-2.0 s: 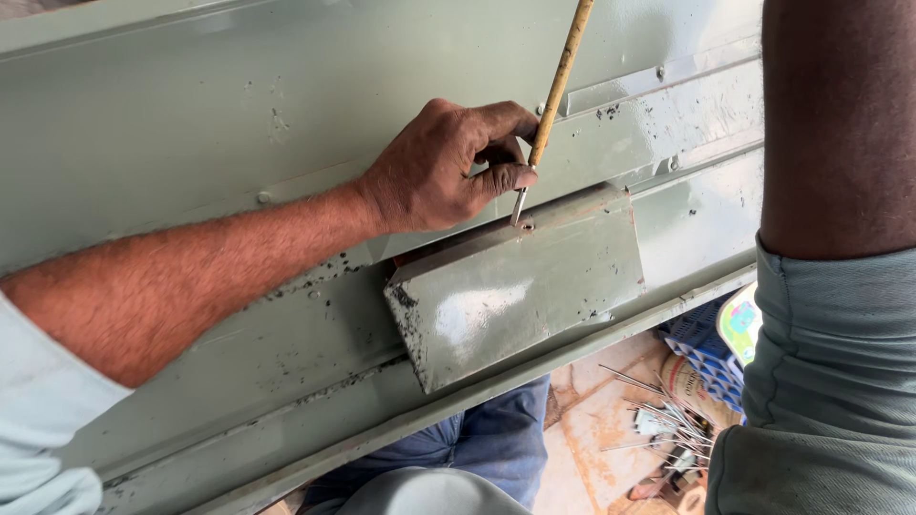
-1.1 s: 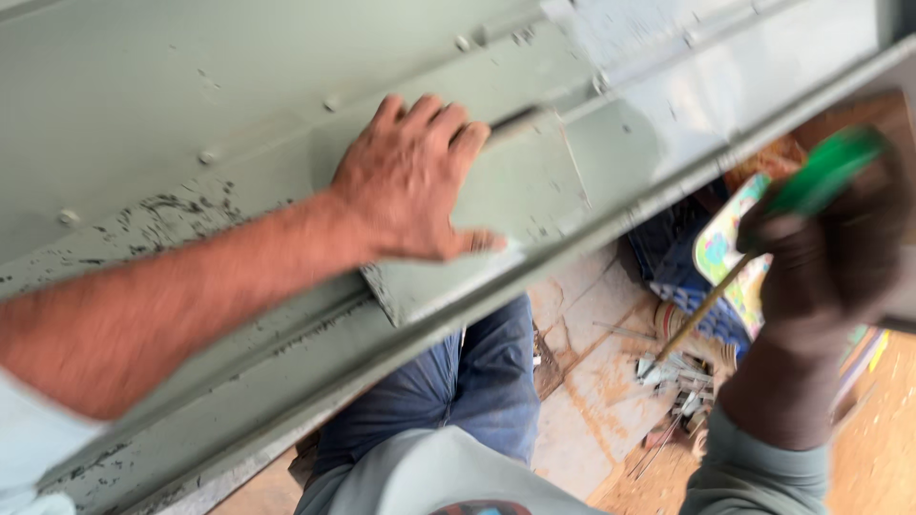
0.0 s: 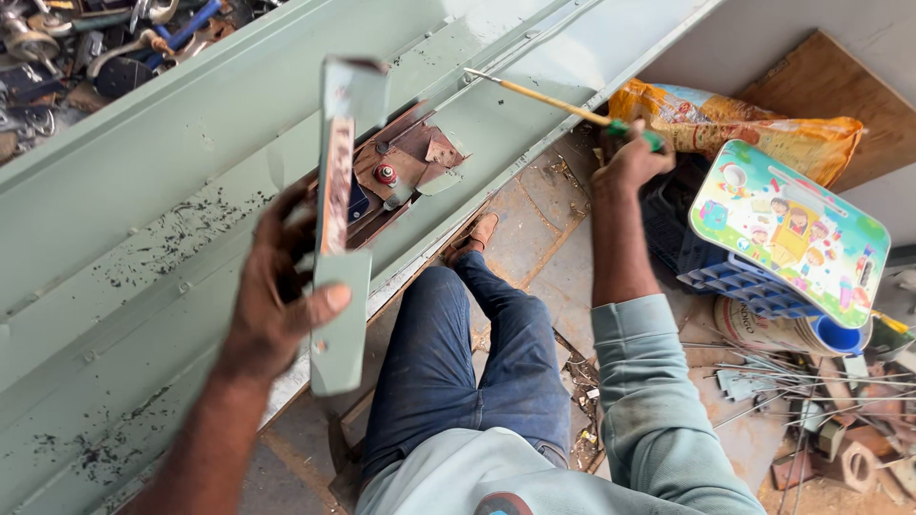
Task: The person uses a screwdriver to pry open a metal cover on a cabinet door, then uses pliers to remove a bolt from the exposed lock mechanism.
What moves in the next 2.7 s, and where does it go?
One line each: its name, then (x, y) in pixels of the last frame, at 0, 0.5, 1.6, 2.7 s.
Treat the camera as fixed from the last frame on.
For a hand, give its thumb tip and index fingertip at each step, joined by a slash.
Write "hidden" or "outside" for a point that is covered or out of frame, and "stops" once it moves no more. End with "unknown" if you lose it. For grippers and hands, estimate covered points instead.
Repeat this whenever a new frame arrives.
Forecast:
green-handled screwdriver with yellow shaft: (570, 107) (528, 91) (533, 98) (533, 98)
pale green metal lock cover: (343, 229) (372, 250) (638, 248) hidden
left hand: (342, 293)/(304, 187) (359, 315)/(381, 237) (395, 294)/(421, 286) (431, 395)/(425, 357)
right hand: (643, 123)/(662, 138) (570, 141)/(582, 149) (710, 295)/(696, 282) (598, 330)/(605, 318)

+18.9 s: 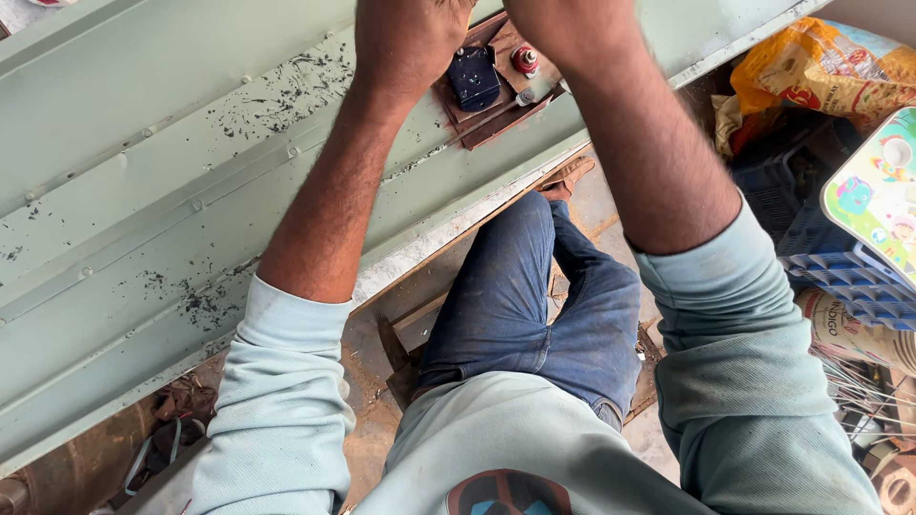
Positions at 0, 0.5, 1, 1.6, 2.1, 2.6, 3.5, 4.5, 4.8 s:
green-handled screwdriver with yellow shaft: hidden hidden (421, 10) (237, 129) (201, 140) (193, 140) (545, 244) (568, 272) (564, 262)
small dark blue lock body: (474, 79) (474, 79) (474, 79) (468, 76) (471, 109) hidden hidden hidden hidden

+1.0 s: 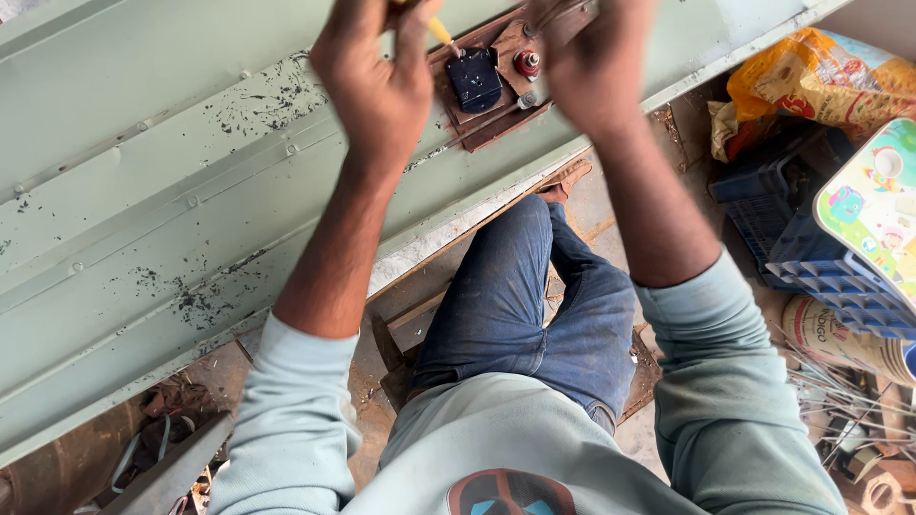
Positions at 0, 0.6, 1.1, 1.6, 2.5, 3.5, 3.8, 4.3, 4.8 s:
green-handled screwdriver with yellow shaft: (426, 17) (239, 131) (202, 141) (195, 140) (544, 251) (566, 279) (562, 269) (350, 80) (291, 32)
small dark blue lock body: (474, 80) (472, 79) (474, 112) hidden hidden hidden hidden hidden hidden
left hand: (422, 0)/outside (355, 141)/(345, 128) (358, 150)/(349, 138) (360, 162)/(353, 149) (543, 266)/(550, 256) (545, 290)/(552, 284) (540, 273)/(542, 264) (327, 84)/(337, 77) (282, 38)/(283, 19)

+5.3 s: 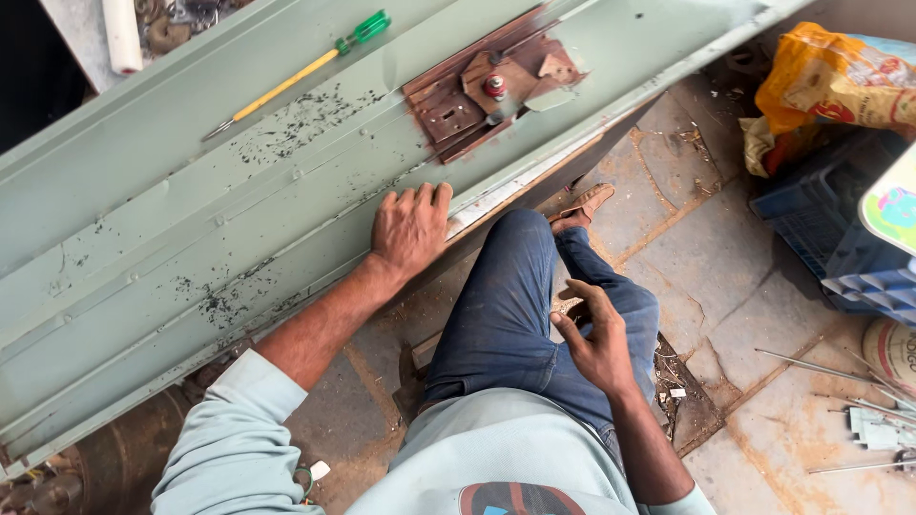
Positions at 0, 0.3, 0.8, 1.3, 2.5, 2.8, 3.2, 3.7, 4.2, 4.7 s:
pale green metal cabinet door: (394, 122) (390, 115) (238, 159) (176, 171) (444, 120) (452, 139) (437, 141) (433, 134) stops
pliers with pink and red handles: hidden hidden hidden hidden outside outside outside outside (304, 4) (301, 27)
left hand: (455, 223)/(440, 195) (443, 215)/(438, 191) (406, 171)/(394, 143) (404, 174)/(396, 145) (480, 244)/(469, 235) (484, 267)/(477, 242) (467, 261)/(463, 225) (340, 26)/outside (273, 11)/(241, 10) (269, 92)/(247, 106)
right hand: (551, 315)/(568, 282) (550, 316)/(565, 286) (547, 315)/(561, 286) (549, 310)/(564, 286) (571, 171)/(639, 150) (577, 190)/(637, 170) (565, 183)/(624, 158) (578, 220)/(629, 191) (584, 281)/(625, 257) (551, 261)/(582, 217)

